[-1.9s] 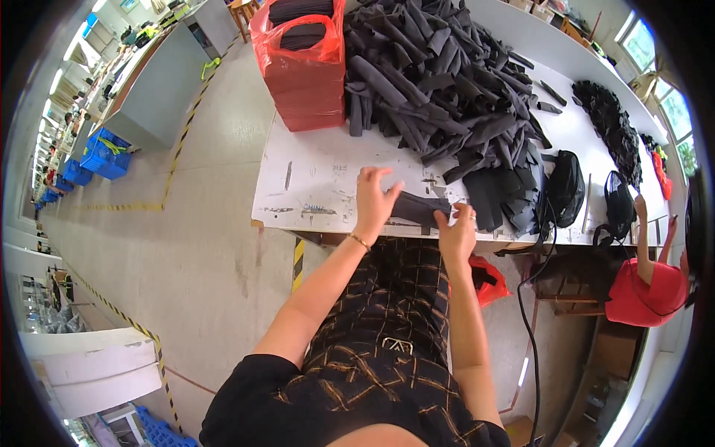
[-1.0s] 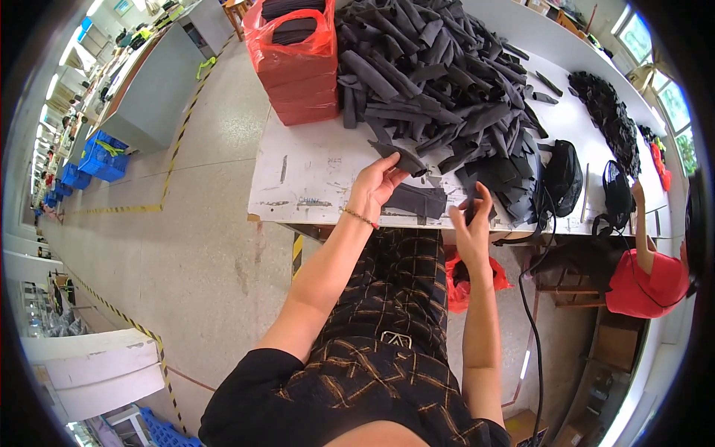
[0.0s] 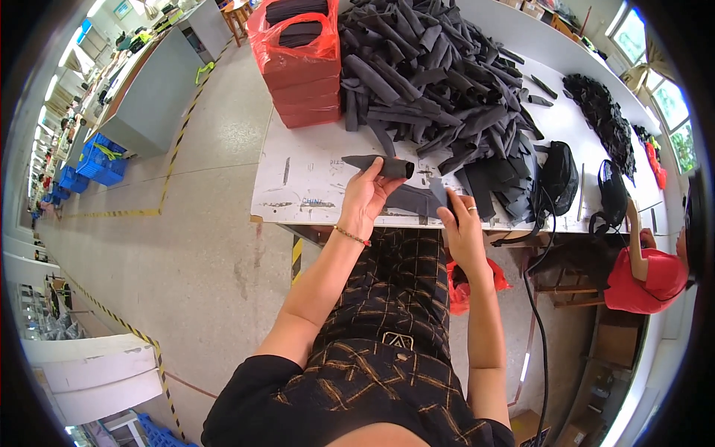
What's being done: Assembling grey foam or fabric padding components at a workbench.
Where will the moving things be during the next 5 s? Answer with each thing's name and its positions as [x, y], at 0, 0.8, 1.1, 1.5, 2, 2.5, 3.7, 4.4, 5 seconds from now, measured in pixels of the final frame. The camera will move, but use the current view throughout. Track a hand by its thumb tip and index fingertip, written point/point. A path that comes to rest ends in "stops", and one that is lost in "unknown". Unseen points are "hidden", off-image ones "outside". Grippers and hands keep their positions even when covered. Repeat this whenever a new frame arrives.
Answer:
grey fabric sleeve: [380, 167] [392, 172] [395, 172] [369, 165] [381, 174] [386, 179] [404, 185] [405, 210] [409, 203]
flat black padding strip: [440, 193] [431, 195] [438, 194] [422, 207] [418, 205] hidden hidden hidden hidden
left hand: [378, 159]/[388, 159] [393, 165]/[396, 163] [397, 166]/[397, 160] [400, 165]/[413, 162] [413, 178]/[427, 175] [399, 172]/[417, 170] [374, 165]/[378, 164] [379, 184]/[382, 184] [367, 128]/[378, 133]
right hand: [439, 211]/[448, 192] [442, 206]/[447, 196] [438, 204]/[443, 187] [421, 219]/[430, 198] [418, 219]/[423, 208] [423, 213]/[425, 209] [443, 198]/[448, 199] [437, 214]/[438, 218] [474, 196]/[480, 195]

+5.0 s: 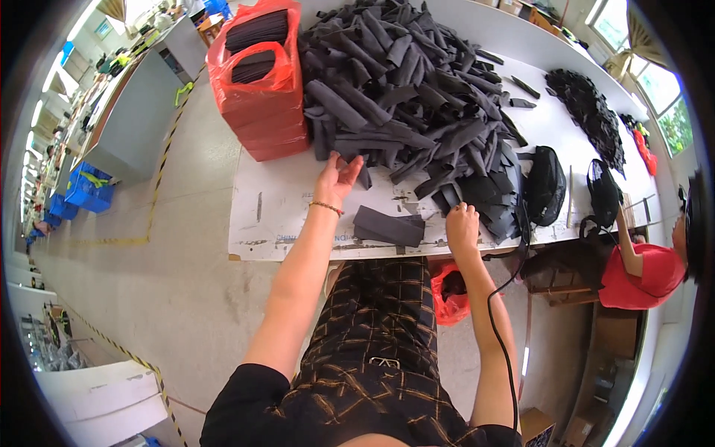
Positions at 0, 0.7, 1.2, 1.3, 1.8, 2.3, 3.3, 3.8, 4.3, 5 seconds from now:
grey fabric sleeve: [361, 170] [346, 201] [354, 208] [354, 208] [336, 217] [343, 216] [350, 218] [360, 225] stops
flat black padding strip: [452, 199] [406, 235] [390, 235] [389, 234] [381, 244] [386, 240] hidden hidden hidden hidden
left hand: [335, 152]/[347, 156] [346, 196]/[351, 192] [355, 202]/[359, 199] [358, 204]/[362, 201] [368, 207]/[377, 198] [372, 208]/[388, 205] [361, 203]/[379, 197] [333, 206]/[334, 198] stops
right hand: [453, 212]/[459, 210] [405, 248]/[416, 236] [408, 240]/[405, 226] [409, 239]/[406, 226] [387, 249]/[393, 224] [394, 253]/[398, 240] [395, 242]/[400, 239] [404, 250]/[405, 246] [409, 254]/[407, 249] [404, 211]/[405, 216]

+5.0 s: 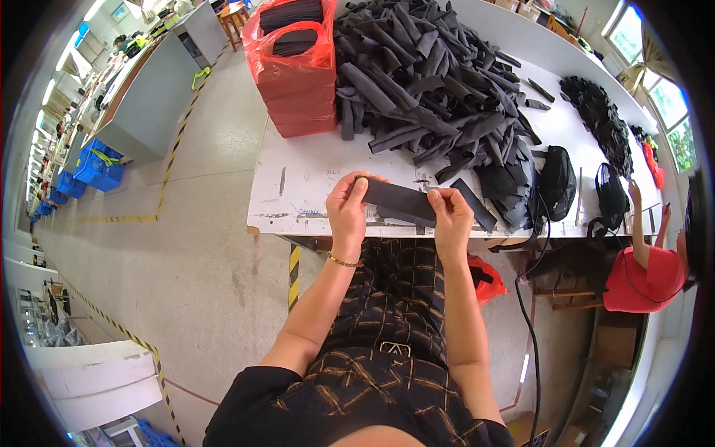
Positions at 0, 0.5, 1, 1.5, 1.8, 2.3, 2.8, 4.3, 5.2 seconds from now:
grey fabric sleeve: [398, 199] [396, 203] [401, 204] [412, 208] [416, 206] stops
grey fabric sleeve: [397, 139] [397, 139] [397, 139] [397, 139] [397, 139] [404, 138] [400, 167] [374, 179] [374, 189]
flat black padding strip: [475, 205] [475, 205] [475, 205] [475, 205] [475, 205] [468, 200] [466, 204] [420, 219] [407, 223]
left hand: [365, 180]/[370, 175] [368, 187]/[377, 194] [383, 193]/[390, 194] [387, 207]/[372, 192] [407, 220]/[414, 199] [393, 140]/[390, 135] [401, 174]/[408, 171] [407, 184]/[404, 170] [402, 193]/[418, 193]
right hand: [432, 192]/[432, 197] [422, 218]/[428, 215] [432, 216]/[432, 215] [443, 214]/[447, 211] [432, 208]/[439, 199] [468, 217]/[472, 211] [453, 219]/[464, 213] [416, 221]/[425, 194] [418, 235]/[422, 223]

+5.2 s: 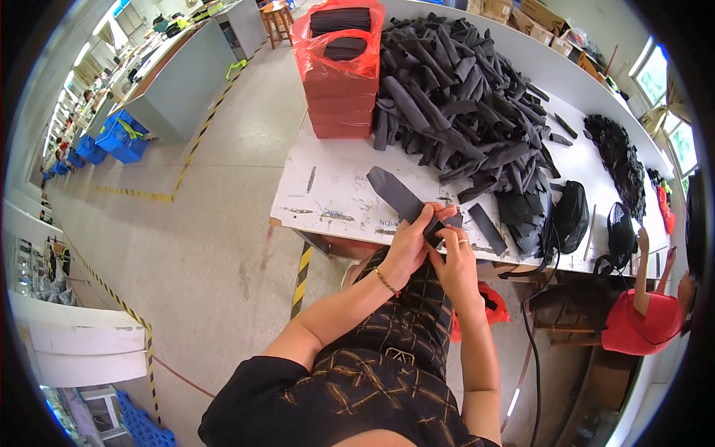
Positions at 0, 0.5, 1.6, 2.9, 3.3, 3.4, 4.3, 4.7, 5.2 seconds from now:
grey fabric sleeve: [401, 197] [408, 202] [418, 212] [440, 214] stops
grey fabric sleeve: hidden hidden [408, 106] [396, 112] [407, 174] [407, 178] [412, 179] [414, 192] [402, 199]
flat black padding strip: [488, 228] [488, 228] [488, 228] [486, 226] [459, 221] [456, 224] [440, 217] [439, 227] [429, 231]
left hand: [426, 205]/[441, 207] [418, 193]/[435, 192] [393, 180]/[404, 179] [402, 113]/[400, 116] [411, 169]/[413, 169] [411, 173]/[413, 173] [432, 192]/[433, 189] [434, 194]/[444, 197] [418, 191]/[429, 197]
right hand: [436, 247]/[441, 235] [444, 235]/[447, 231] [451, 224]/[454, 228] [491, 232]/[491, 224] [451, 235]/[466, 226] [452, 235]/[466, 221] [439, 229]/[453, 208] [436, 230]/[450, 213] [428, 241]/[437, 233]

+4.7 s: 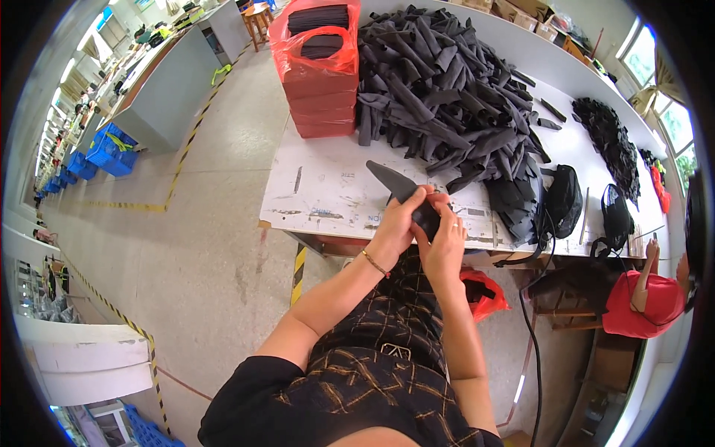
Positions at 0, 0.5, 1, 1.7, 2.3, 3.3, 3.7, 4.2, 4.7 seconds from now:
grey fabric sleeve: [399, 187] [387, 195] [370, 199] [375, 198] [381, 201] [392, 205] [395, 198] [403, 209] [421, 210]
flat black padding strip: [427, 220] [417, 225] [408, 228] [409, 222] hidden hidden hidden hidden hidden
left hand: [420, 188]/[431, 189] [404, 185]/[416, 190] [394, 198]/[412, 207] [397, 195]/[413, 197] [389, 188]/[404, 184] [365, 170]/[385, 170] [360, 169]/[381, 167] [364, 174]/[380, 172] [380, 194]/[382, 168]
right hand: [424, 223]/[438, 205] [417, 235]/[425, 226] [409, 240]/[414, 229] [412, 234]/[415, 229] [420, 233]/[423, 231] [419, 238]/[423, 235] [422, 222]/[426, 222] [429, 211]/[423, 218] [450, 216]/[443, 224]

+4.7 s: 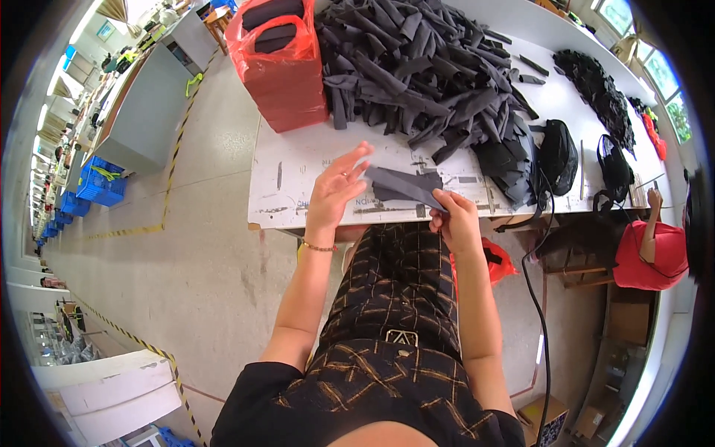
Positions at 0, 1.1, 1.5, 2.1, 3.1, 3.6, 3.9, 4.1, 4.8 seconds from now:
grey fabric sleeve: [407, 188] [399, 221] [403, 209] stops
grey fabric sleeve: hidden [337, 111] [337, 111] [337, 111] [371, 167] stops
flat black padding strip: hidden hidden hidden [495, 165] [474, 178] [423, 198] [421, 192] [423, 189] [423, 186]
left hand: [361, 179]/[358, 151] [374, 203]/[375, 202] [378, 207]/[373, 191] [326, 119]/[323, 115] [368, 161]/[377, 158] [377, 165]/[376, 160] [382, 169]/[383, 158] [385, 175]/[384, 158] [386, 171]/[379, 149]
right hand: [440, 189]/[434, 199] [438, 210]/[439, 218] [437, 202]/[442, 206] [497, 176]/[502, 168] [469, 200]/[480, 175] [431, 220]/[438, 190] [440, 208]/[439, 190] [444, 203]/[442, 188] [443, 202]/[439, 190]

